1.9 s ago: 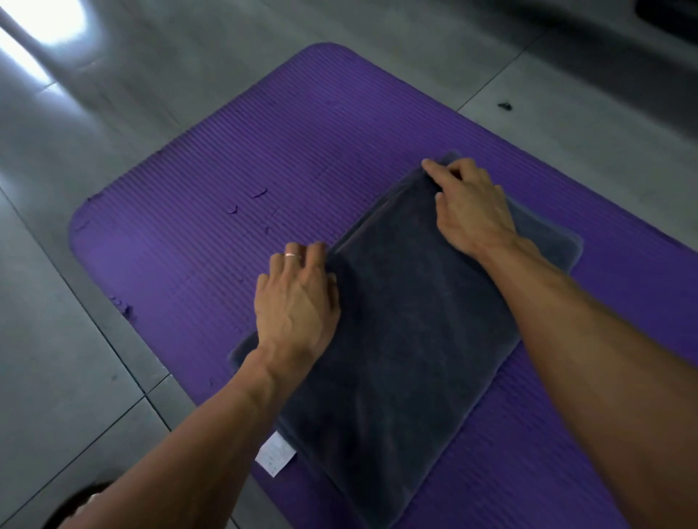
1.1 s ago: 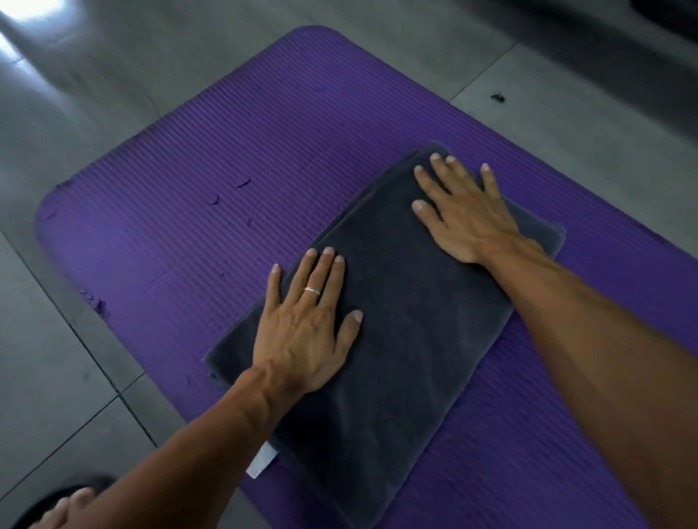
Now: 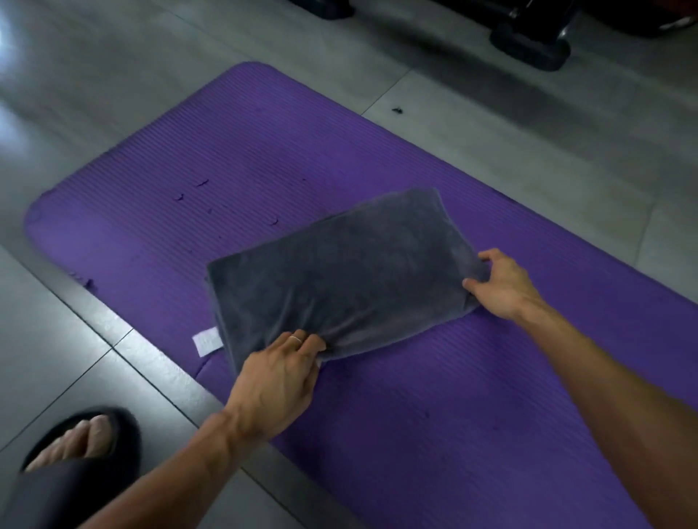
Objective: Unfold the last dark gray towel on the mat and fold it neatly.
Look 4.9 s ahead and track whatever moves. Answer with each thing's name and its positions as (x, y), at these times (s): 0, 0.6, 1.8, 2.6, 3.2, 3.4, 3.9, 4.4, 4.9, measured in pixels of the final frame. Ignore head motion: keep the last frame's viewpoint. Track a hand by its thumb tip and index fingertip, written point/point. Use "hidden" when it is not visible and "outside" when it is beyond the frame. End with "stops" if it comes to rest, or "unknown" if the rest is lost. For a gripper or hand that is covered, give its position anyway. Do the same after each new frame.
dark gray towel: (347, 281) (347, 274) (338, 256) (334, 262) (349, 251) (360, 240) (392, 277) (409, 261) (396, 269)
left hand: (318, 357)/(322, 354) (302, 314)/(305, 316) (313, 275)/(297, 233) (277, 266)/(258, 238) (254, 244)/(267, 253) (263, 187)/(276, 226) (374, 308)/(355, 291) (387, 271)/(390, 237) (402, 335)/(414, 303)
right hand: (464, 280)/(477, 260) (457, 306)/(453, 307) (333, 259)/(329, 226) (352, 257)/(357, 229) (249, 313)/(279, 272) (314, 251)/(315, 256) (423, 244)/(416, 227) (435, 227)/(437, 223) (393, 254)/(385, 223)

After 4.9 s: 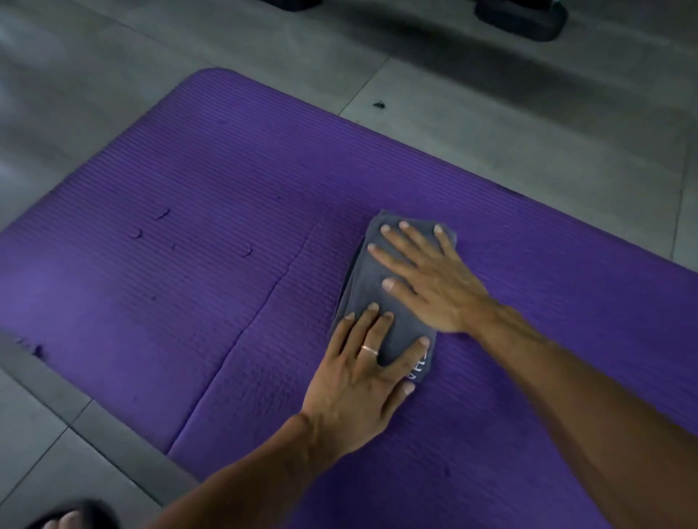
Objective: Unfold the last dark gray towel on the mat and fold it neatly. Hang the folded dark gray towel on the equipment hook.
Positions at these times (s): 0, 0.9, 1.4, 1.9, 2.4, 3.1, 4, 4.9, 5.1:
dark gray towel: (393, 297) (394, 265) (363, 241) hidden hidden hidden hidden hidden hidden
left hand: (407, 378)/(418, 336) (380, 324)/(373, 284) (296, 276)/(287, 259) unknown
right hand: (388, 280)/(375, 242) (435, 324)/(419, 252) (386, 253)/(405, 231) unknown

